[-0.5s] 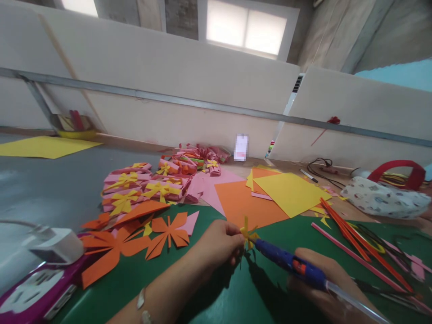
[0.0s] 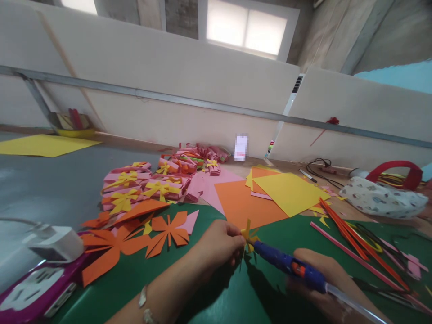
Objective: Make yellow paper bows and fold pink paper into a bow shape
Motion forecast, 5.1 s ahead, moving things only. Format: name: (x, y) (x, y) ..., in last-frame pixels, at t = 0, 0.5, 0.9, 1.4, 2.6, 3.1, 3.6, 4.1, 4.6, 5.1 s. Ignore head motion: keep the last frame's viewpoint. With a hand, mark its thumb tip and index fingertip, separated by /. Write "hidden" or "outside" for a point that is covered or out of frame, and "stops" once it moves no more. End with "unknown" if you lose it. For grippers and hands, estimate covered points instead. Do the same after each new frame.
blue hot glue gun: (296, 266) (298, 264) (295, 265) (296, 268) (335, 258) stops
left hand: (243, 247)/(244, 254) (241, 245)/(242, 249) (242, 248)/(245, 254) (242, 246)/(245, 251) (251, 247)/(251, 253) (251, 248)/(251, 254) (252, 249)/(253, 257) (250, 248)/(252, 255) (250, 244)/(249, 247) (254, 247)/(252, 247)
right hand: (287, 277)/(303, 287) (288, 274)/(306, 286) (286, 274)/(303, 286) (287, 273)/(302, 283) (261, 241)/(260, 246) (258, 242)/(259, 251) (259, 242)/(252, 238) (261, 235)/(248, 215) (297, 226)/(288, 213) (329, 309)/(309, 317)

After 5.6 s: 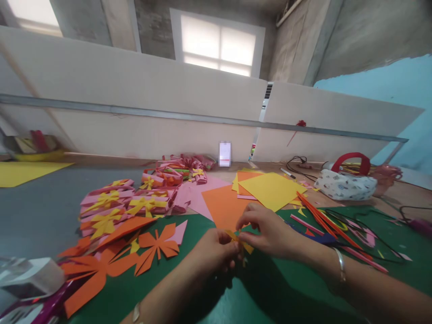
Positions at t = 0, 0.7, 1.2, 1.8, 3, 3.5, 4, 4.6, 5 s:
yellow paper bow: (239, 239) (234, 238) (234, 237) (234, 238) hidden hidden (234, 228) (237, 233) (236, 234)
pink-handled thread snips: (365, 234) (365, 234) (365, 234) (365, 234) (365, 234) (356, 224) (323, 229) (259, 238) (255, 231)
left hand: (241, 248)/(243, 259) (237, 247)/(238, 254) (238, 243)/(239, 251) (234, 247)/(232, 249) unknown
right hand: (242, 234)/(240, 233) (241, 243)/(240, 253) (243, 248)/(240, 252) (239, 250)/(242, 256) (382, 231)/(374, 233) (357, 228)/(355, 228) unknown

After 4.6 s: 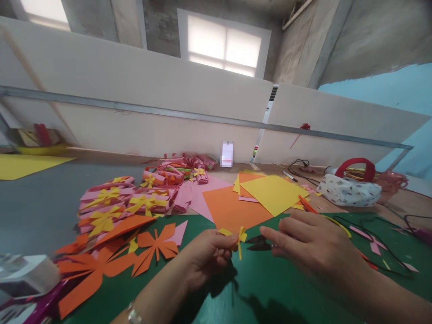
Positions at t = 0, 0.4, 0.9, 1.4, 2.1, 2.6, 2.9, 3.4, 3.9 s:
yellow paper bow: (239, 237) (238, 237) (239, 240) (238, 242) (239, 244) (240, 246) stops
pink-handled thread snips: (262, 243) (258, 236) (254, 241) (252, 244) (252, 244) (253, 246) (254, 247) (260, 247) hidden
left hand: (241, 240)/(237, 243) (242, 239)/(236, 243) (243, 242)/(235, 246) (242, 244)/(239, 246) (242, 247)/(234, 248) (241, 248)/(236, 249) (241, 250)/(236, 250) (246, 248)/(237, 251) (248, 245)/(235, 253)
right hand: (275, 242)/(264, 232) (273, 239)/(260, 226) (269, 242)/(257, 232) (266, 243)/(255, 233) (267, 246)/(255, 236) (267, 246)/(257, 241) (270, 248)/(257, 239) (275, 249)/(262, 234) (256, 262)/(251, 261)

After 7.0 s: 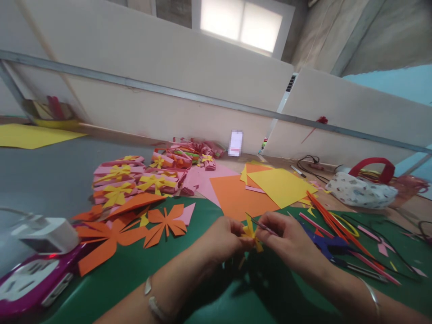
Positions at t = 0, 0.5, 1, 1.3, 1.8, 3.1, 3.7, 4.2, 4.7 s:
yellow paper bow: (251, 233) (252, 233) (252, 233) (253, 232) (257, 230) (263, 241) (260, 243) (255, 232) (255, 234)
pink-handled thread snips: (267, 229) (265, 231) (265, 230) (265, 233) (271, 215) (268, 223) (267, 225) (279, 213) (268, 230)
right hand: (258, 234)/(261, 239) (259, 236)/(262, 240) (264, 238)/(264, 238) (265, 240)/(267, 239) (263, 232)/(268, 232) (270, 248)/(261, 242) (256, 238)/(260, 244) (265, 229)/(265, 229) (267, 241)/(269, 247)

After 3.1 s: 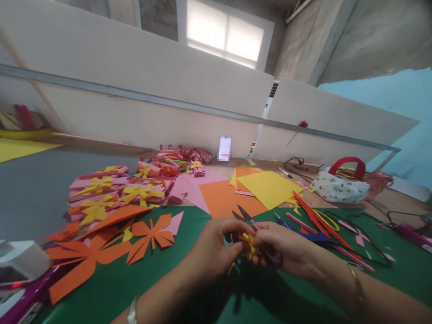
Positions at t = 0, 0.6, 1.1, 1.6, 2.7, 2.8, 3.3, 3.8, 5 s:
yellow paper bow: (249, 244) (246, 246) (241, 236) (242, 238) (246, 241) (246, 242) (243, 230) (242, 235) (237, 225)
pink-handled thread snips: (254, 226) (253, 228) (263, 215) (254, 233) (252, 228) (251, 228) (259, 217) (257, 217) (255, 213)
left hand: (245, 248)/(256, 244) (242, 246)/(246, 246) (246, 239)/(239, 235) (249, 245)/(240, 230) (249, 244)/(245, 243) (247, 242)/(243, 242) (242, 236)/(237, 231) (245, 248)/(241, 240) (242, 235)/(235, 230)
right hand: (256, 250)/(248, 245) (243, 242)/(247, 247) (250, 232)/(250, 232) (253, 243)/(255, 249) (247, 241)/(260, 249) (245, 240)/(257, 249) (241, 247)/(245, 225) (246, 245)/(243, 228) (242, 237)/(243, 221)

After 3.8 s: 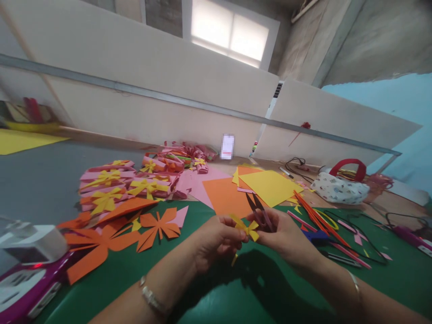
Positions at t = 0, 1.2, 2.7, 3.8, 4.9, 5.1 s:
yellow paper bow: (246, 229) (242, 218) (246, 221) (267, 242) (255, 231) (254, 230)
pink-handled thread snips: (261, 212) (259, 208) (258, 215) (280, 290) (279, 250) (274, 246)
left hand: (249, 240)/(246, 233) (247, 228)/(239, 224) (252, 225)/(246, 222) (266, 234)/(267, 265) (262, 234)/(257, 243) (261, 235)/(257, 242)
right hand: (251, 238)/(247, 222) (247, 230)/(248, 216) (248, 224)/(248, 214) (294, 282)/(265, 263) (284, 269)/(283, 236) (279, 265)/(276, 234)

